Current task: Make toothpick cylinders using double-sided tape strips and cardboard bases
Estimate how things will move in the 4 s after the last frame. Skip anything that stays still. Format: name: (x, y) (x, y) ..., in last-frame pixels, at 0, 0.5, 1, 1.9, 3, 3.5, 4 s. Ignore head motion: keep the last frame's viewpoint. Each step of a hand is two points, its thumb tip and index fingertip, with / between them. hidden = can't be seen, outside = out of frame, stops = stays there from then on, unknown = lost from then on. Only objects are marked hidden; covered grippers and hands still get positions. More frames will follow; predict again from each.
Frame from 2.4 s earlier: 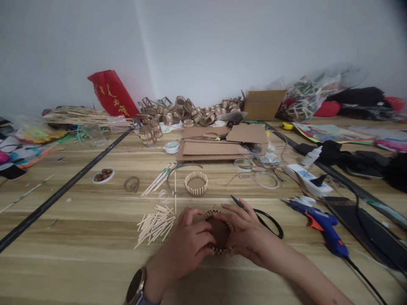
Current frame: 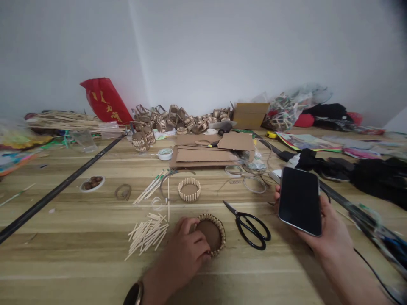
smartphone: (300, 201) (284, 203) (280, 202) (274, 206) (271, 215) stops
right hand: (312, 193)/(289, 183) (294, 194)/(272, 187) (295, 191)/(268, 190) (276, 219)/(260, 193) (310, 190)/(302, 198) (365, 189)/(356, 180) (283, 206)/(280, 206)

